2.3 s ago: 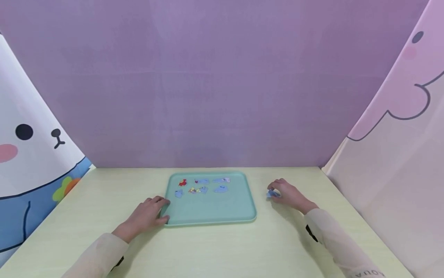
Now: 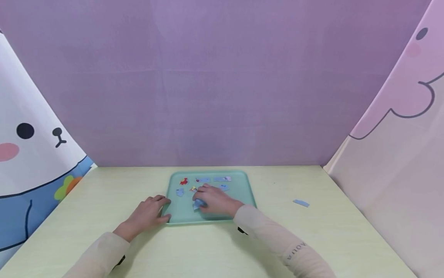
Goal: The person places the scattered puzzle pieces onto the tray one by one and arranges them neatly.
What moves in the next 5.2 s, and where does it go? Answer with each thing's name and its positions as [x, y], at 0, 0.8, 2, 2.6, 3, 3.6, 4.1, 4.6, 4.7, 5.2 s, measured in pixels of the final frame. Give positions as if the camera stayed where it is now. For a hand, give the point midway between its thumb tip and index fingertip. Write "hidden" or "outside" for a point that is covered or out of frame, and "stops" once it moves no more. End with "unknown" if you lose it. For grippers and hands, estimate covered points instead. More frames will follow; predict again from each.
blue puzzle piece: [198, 205] [184, 204] [180, 203] stops
right hand: [195, 205] [181, 205] [175, 205] [177, 205] [183, 205] [203, 203] [222, 201] [239, 199] [242, 198] [261, 197]

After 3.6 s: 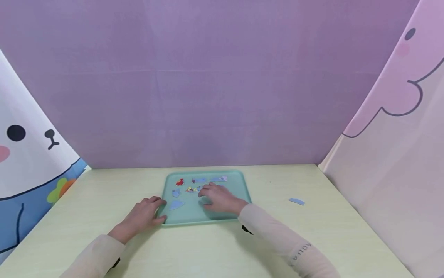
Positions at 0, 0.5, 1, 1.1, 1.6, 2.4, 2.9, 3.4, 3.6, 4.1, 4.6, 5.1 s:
right hand: [200, 203] [219, 201] [235, 198] [238, 197] [256, 196] [282, 198] [292, 201] [297, 203] stops

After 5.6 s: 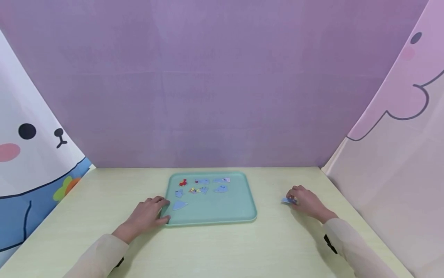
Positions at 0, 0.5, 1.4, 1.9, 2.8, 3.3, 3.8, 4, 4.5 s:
long narrow blue puzzle piece: [289, 201] [273, 201] [240, 201] [221, 203] [201, 202] stops
right hand: [289, 203] [273, 202] [240, 201] [221, 202] [201, 202] [199, 202] [199, 202] [202, 202] [219, 197]

